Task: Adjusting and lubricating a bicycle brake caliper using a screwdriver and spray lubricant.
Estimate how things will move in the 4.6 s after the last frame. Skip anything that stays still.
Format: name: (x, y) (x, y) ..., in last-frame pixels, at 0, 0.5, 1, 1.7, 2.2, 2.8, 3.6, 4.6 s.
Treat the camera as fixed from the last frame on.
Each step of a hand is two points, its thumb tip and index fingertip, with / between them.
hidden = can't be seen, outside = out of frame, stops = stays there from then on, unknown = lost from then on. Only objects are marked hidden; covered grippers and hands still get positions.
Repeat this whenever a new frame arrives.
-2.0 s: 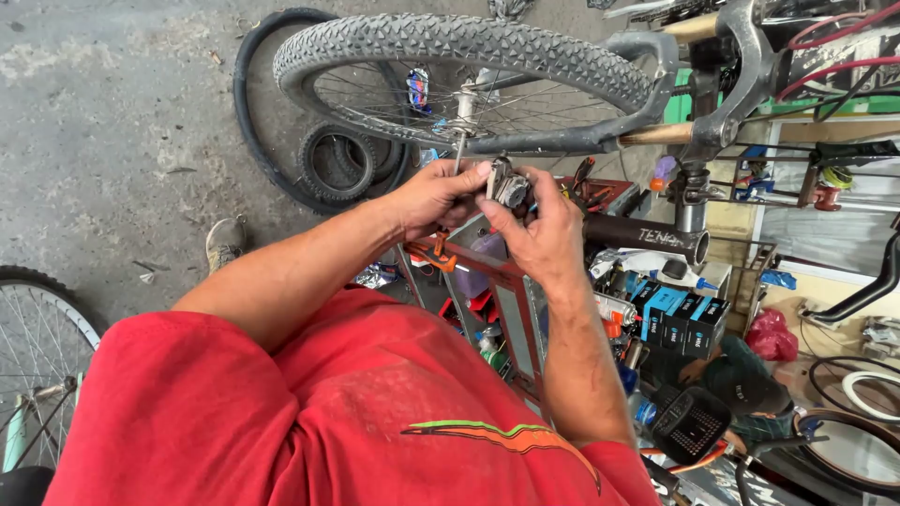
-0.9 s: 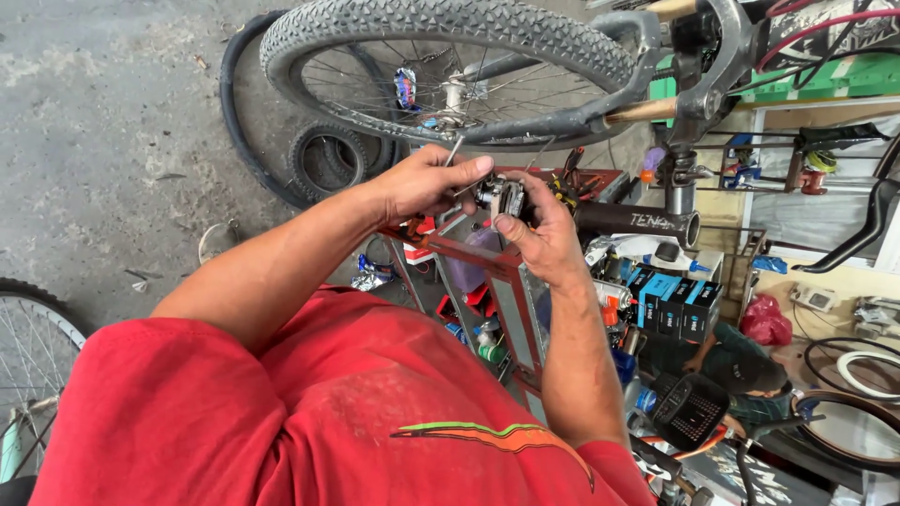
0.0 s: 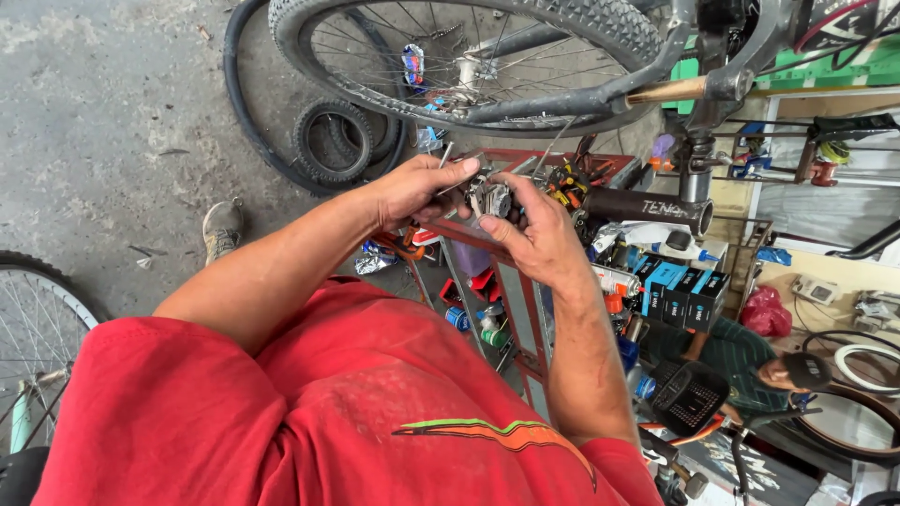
metal disc brake caliper: (491, 198) (486, 205) (487, 211) (436, 216) (430, 218) (488, 249) (504, 262) (488, 248)
orange T-handle hex wrench: (411, 243) (408, 255) (403, 255) (375, 236) (402, 205) (451, 294) (470, 294) (439, 224)
left hand: (479, 161)/(463, 191) (480, 168)/(464, 201) (473, 178)/(455, 209) (433, 219)/(423, 210) (429, 239)/(419, 211) (493, 265)/(476, 249) (498, 279)/(493, 256) (472, 269)/(468, 240)
right hand: (478, 218)/(490, 171) (482, 230)/(486, 185) (486, 234)/(489, 194) (468, 251)/(478, 226) (522, 266)/(523, 259) (536, 262)/(544, 254) (520, 283)/(536, 258) (481, 270)/(497, 228)

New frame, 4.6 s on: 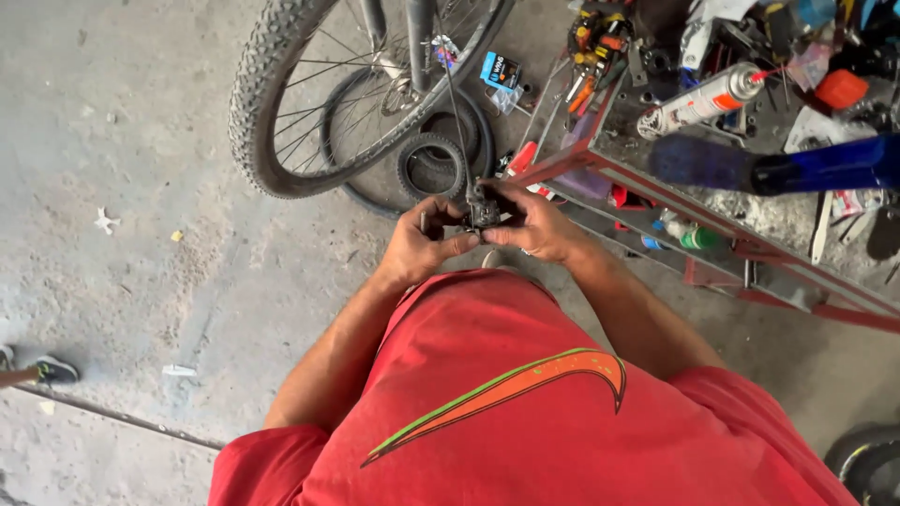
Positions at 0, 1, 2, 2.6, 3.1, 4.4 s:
metal disc brake caliper: (482, 211) (509, 161) (509, 174) (551, 165) (508, 187) (436, 169)
orange T-handle hex wrench: (423, 225) (520, 217) (711, 155) (711, 155) (711, 155) hidden
red and black folding hex key set: hidden (701, 72) (701, 72) hidden hidden (351, 255)
left hand: (478, 240)/(461, 216) (542, 206)/(527, 198) (781, 29)/(791, 47) (663, 81)/(667, 90) unknown
right hand: (481, 237)/(480, 185) (514, 182)/(499, 160) (519, 196)/(498, 176) (569, 189)/(535, 161) (523, 201)/(495, 189) (423, 154)/(427, 144)

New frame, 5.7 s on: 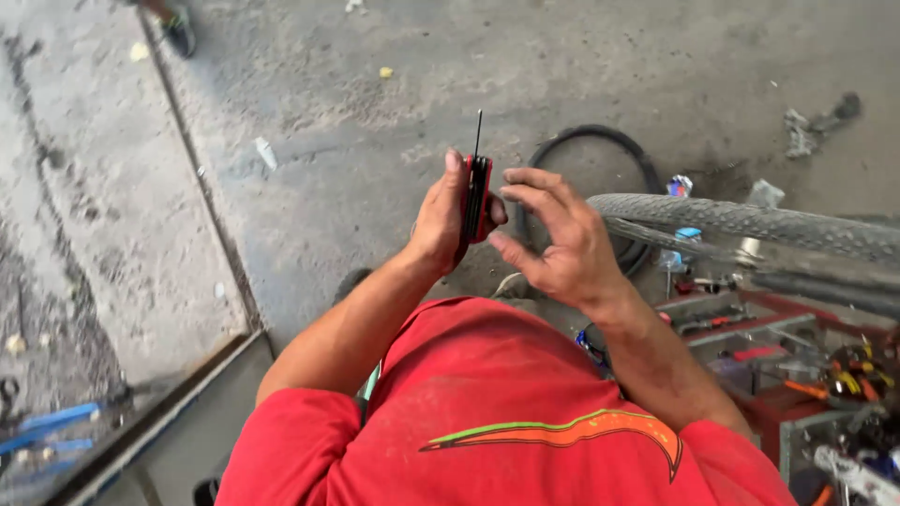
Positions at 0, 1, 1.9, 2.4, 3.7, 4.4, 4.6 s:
red and black folding hex key set: (477, 200) (511, 318) (390, 277) (371, 262) (566, 368) (601, 329) (586, 344)
left hand: (454, 157)/(487, 180) (525, 339)/(522, 310) (405, 301)/(393, 266) (367, 263)/(358, 227) (571, 357)/(551, 314) (564, 298)/(580, 269) (595, 292)/(600, 282)
right hand: (491, 236)/(505, 189) (531, 358)/(515, 316) (422, 289)/(420, 268) (402, 280)/(408, 267) (598, 392)/(619, 394) (649, 380)/(653, 380) (624, 376)/(626, 371)

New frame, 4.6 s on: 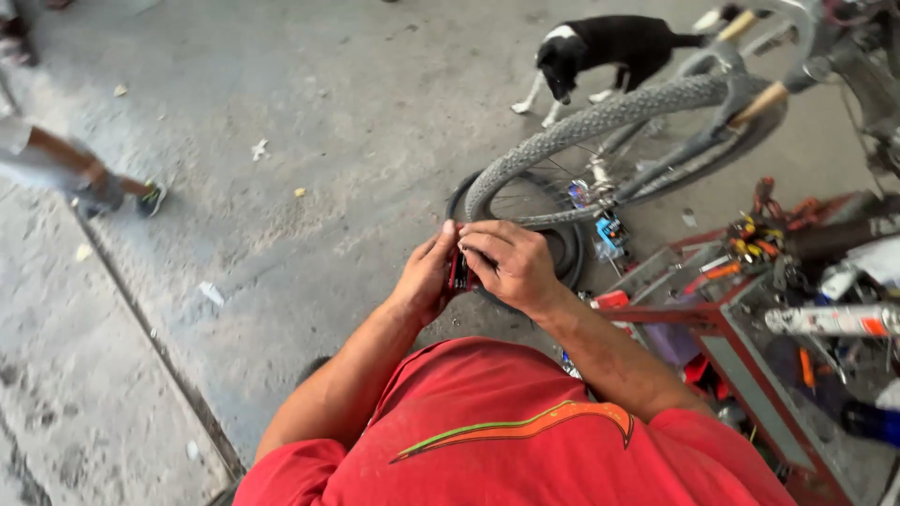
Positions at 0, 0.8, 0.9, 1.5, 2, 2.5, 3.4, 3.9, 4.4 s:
metal disc brake caliper: (606, 208) (606, 208) (606, 208) (606, 208) (606, 208) (606, 208) (603, 259) (636, 295) (657, 297)
red and black folding hex key set: (460, 264) (504, 295) (510, 303) (628, 353) (608, 322) (573, 309) (557, 319) (538, 332) (588, 317)
left hand: (452, 225)/(466, 227) (509, 275)/(521, 264) (516, 286)/(528, 271) (621, 344)/(617, 320) (593, 324)/(603, 295) (585, 308)/(591, 283) (568, 297)/(556, 312) (561, 322)/(558, 320) (601, 318)/(601, 299)
right hand: (462, 246)/(460, 241) (535, 286)/(534, 278) (550, 302)/(548, 290) (677, 360)/(671, 347) (664, 317)/(659, 305) (614, 277)/(613, 264) (583, 271)/(580, 263) (635, 306)/(619, 278) (670, 283)/(628, 263)

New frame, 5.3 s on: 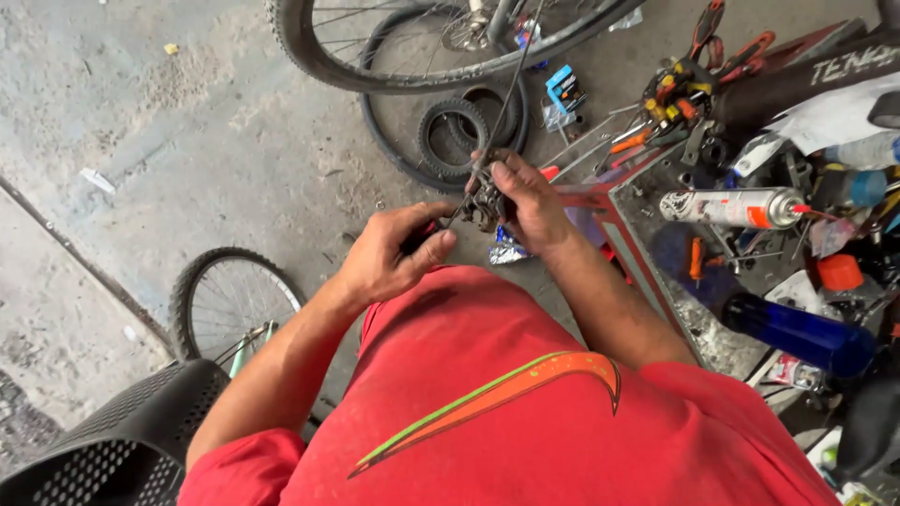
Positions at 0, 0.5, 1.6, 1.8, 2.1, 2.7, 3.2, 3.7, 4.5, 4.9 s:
metal disc brake caliper: (487, 201) (468, 187) (446, 185) (439, 181) (422, 176) (431, 129) (443, 112) (454, 122) (468, 142) (470, 151)
red and black folding hex key set: (423, 235) (427, 237) (392, 215) (400, 203) (399, 198) (385, 172) (392, 173) (401, 175) (409, 179) (397, 214)
left hand: (455, 240)/(458, 208) (457, 236)/(464, 212) (417, 214)/(424, 203) (420, 205)/(406, 203) (415, 201)/(398, 200) (401, 182)/(382, 178) (398, 146)/(384, 171) (423, 166)/(420, 155) (434, 182)/(427, 181) (426, 184)/(431, 198)
right hand: (495, 168)/(474, 155) (477, 194)/(467, 161) (449, 185)/(452, 148) (440, 168)/(442, 145) (438, 145)/(434, 142) (409, 120)/(432, 138) (428, 89)/(434, 118) (427, 108)/(433, 113) (445, 133)/(450, 132) (445, 144)/(448, 144)

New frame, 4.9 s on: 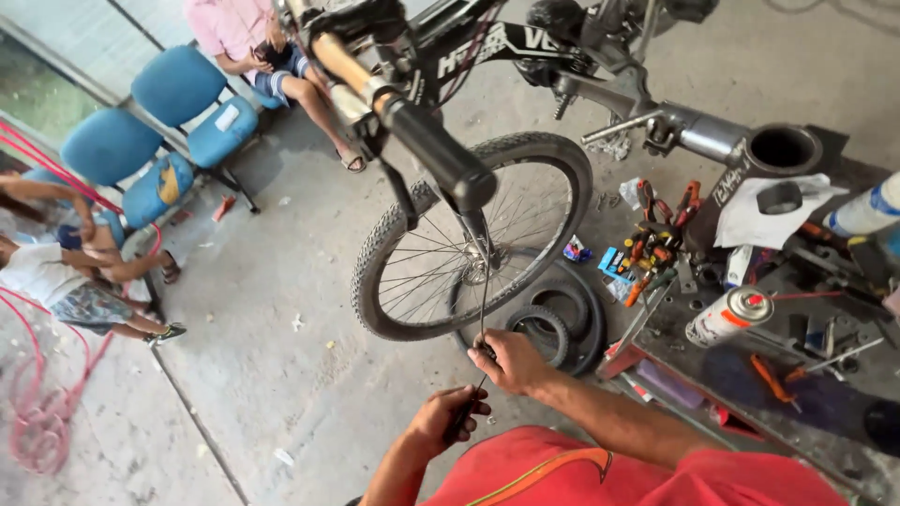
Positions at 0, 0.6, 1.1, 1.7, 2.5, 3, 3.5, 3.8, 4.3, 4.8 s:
metal disc brake caliper: (484, 350) (477, 349) (470, 346) (477, 345) (471, 354) (464, 348) (462, 354) (462, 364) (458, 345) (442, 366)
red and black folding hex key set: (458, 417) (451, 399) (443, 396) (451, 411) (446, 414) (427, 396) (424, 394) (424, 389) (412, 387) (404, 367)
left hand: (473, 385)/(484, 396) (476, 399)/(465, 395) (457, 389)/(453, 392) (451, 382)/(456, 392) (459, 403)/(453, 407) (440, 394)/(434, 387) (437, 396)/(428, 392) (431, 389)/(434, 383) (423, 393)/(422, 382) (419, 382)/(414, 368)
right hand: (472, 351)/(479, 350) (463, 346)/(471, 351) (458, 346)/(463, 349) (465, 347)/(471, 354) (461, 349)/(468, 356) (448, 346)/(458, 351) (460, 334)/(462, 350) (467, 333)/(459, 349) (439, 333)/(458, 348) (426, 333)/(437, 358)

